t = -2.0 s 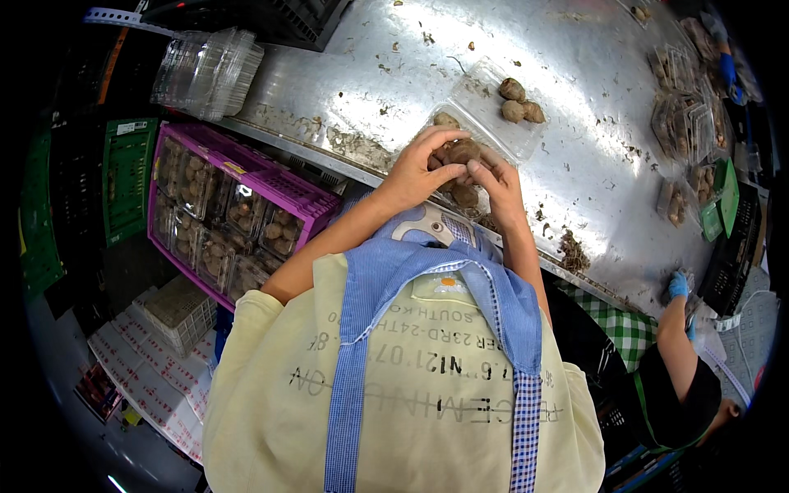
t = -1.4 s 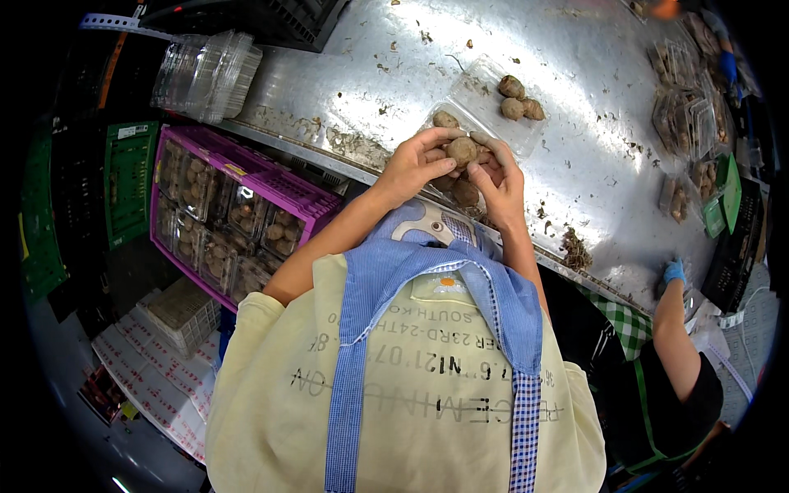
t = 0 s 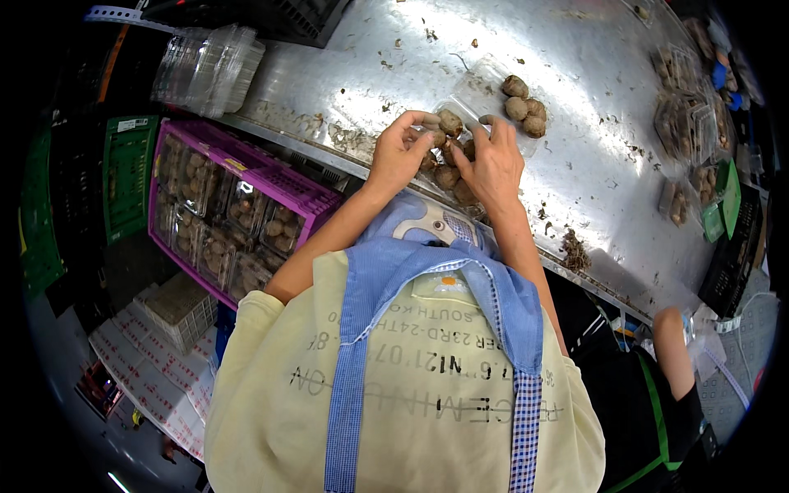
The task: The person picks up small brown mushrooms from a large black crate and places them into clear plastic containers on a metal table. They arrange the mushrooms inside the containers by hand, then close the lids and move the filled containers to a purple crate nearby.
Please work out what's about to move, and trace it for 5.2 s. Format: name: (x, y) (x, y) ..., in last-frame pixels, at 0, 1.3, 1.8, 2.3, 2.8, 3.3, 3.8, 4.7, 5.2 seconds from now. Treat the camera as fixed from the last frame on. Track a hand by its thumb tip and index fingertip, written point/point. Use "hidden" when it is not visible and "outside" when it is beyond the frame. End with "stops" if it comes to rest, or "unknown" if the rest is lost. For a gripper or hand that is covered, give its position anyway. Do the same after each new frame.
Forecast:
oval brown mushroom: hidden (465, 158) (466, 157) (469, 160) (465, 162) (464, 160) (517, 131) stops
brown mushroom with pale tip: hidden hidden (475, 171) (475, 171) (475, 171) (475, 171) (475, 171) (472, 169) (461, 156)
left hand: (432, 137)/(436, 121) (455, 150)/(467, 146) (449, 140)/(465, 146) (455, 149)/(462, 157) (454, 150)/(458, 160) (450, 145)/(454, 161) (451, 150)/(457, 147) (449, 154)/(453, 149) (450, 146)/(461, 148)
right hand: (461, 147)/(473, 130) (477, 155)/(480, 148) (520, 152)/(528, 146) (472, 166)/(475, 147) (471, 165)/(473, 148) (481, 157)/(474, 149) (509, 141)/(522, 125) (467, 174)/(484, 152) (472, 172)/(481, 149)

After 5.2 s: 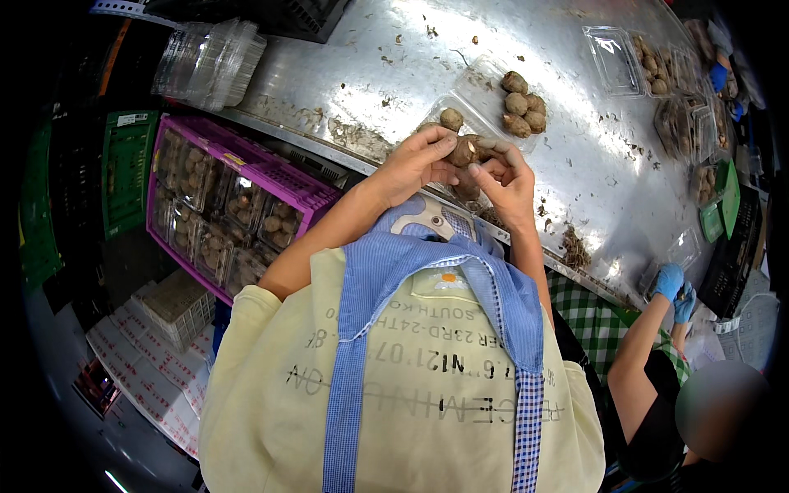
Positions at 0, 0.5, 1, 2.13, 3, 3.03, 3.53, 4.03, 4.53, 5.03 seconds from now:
brown mushroom with pale tip: (461, 150) (453, 147) (452, 153) (448, 148) (489, 70) stops
oblong reddish-brown mushroom: (478, 144) (478, 144) (478, 144) (478, 144) (471, 143) (469, 143) (496, 121) (482, 81) stops
round light brown mushroom: (451, 120) (451, 120) (451, 120) (451, 120) (451, 120) (451, 120) (451, 120) (446, 117) (455, 126) (452, 139)
left hand: (450, 141)/(461, 142) (457, 160)/(453, 129) (451, 170)/(457, 134) (456, 166)/(453, 134) (446, 154)/(448, 130) (445, 154)/(448, 130) (449, 153)/(451, 130) (430, 135)/(429, 115) (447, 152)/(441, 113) (460, 160)/(457, 123)
right hand: (472, 166)/(481, 144) (478, 160)/(481, 146) (451, 171)/(464, 146) (487, 152)/(483, 158) (478, 157)/(485, 144) (478, 156)/(484, 143) (496, 131)/(513, 129) (455, 131)/(461, 118) (460, 135)/(481, 126) (475, 136)/(476, 136)

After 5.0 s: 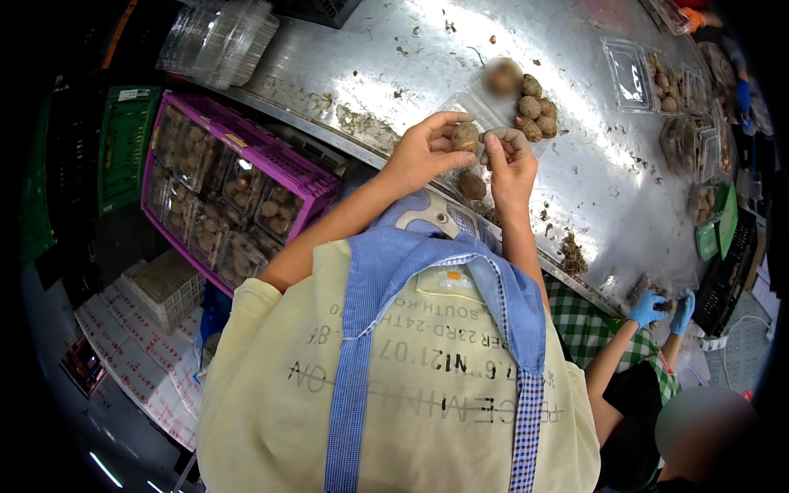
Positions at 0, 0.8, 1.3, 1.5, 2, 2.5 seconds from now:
round light brown mushroom: (465, 137) (462, 145) (449, 137) (450, 137) (490, 126) (512, 105)
left hand: (471, 158)/(471, 121) (455, 125)/(466, 139) (432, 114)/(466, 143) (436, 115)/(467, 148) (447, 124)/(471, 145) (437, 120)/(445, 138)
right hand: (488, 136)/(488, 136) (469, 152)/(478, 139) (537, 143)/(528, 140) (572, 155)/(570, 154) (478, 142)/(495, 122) (464, 164)/(475, 140)

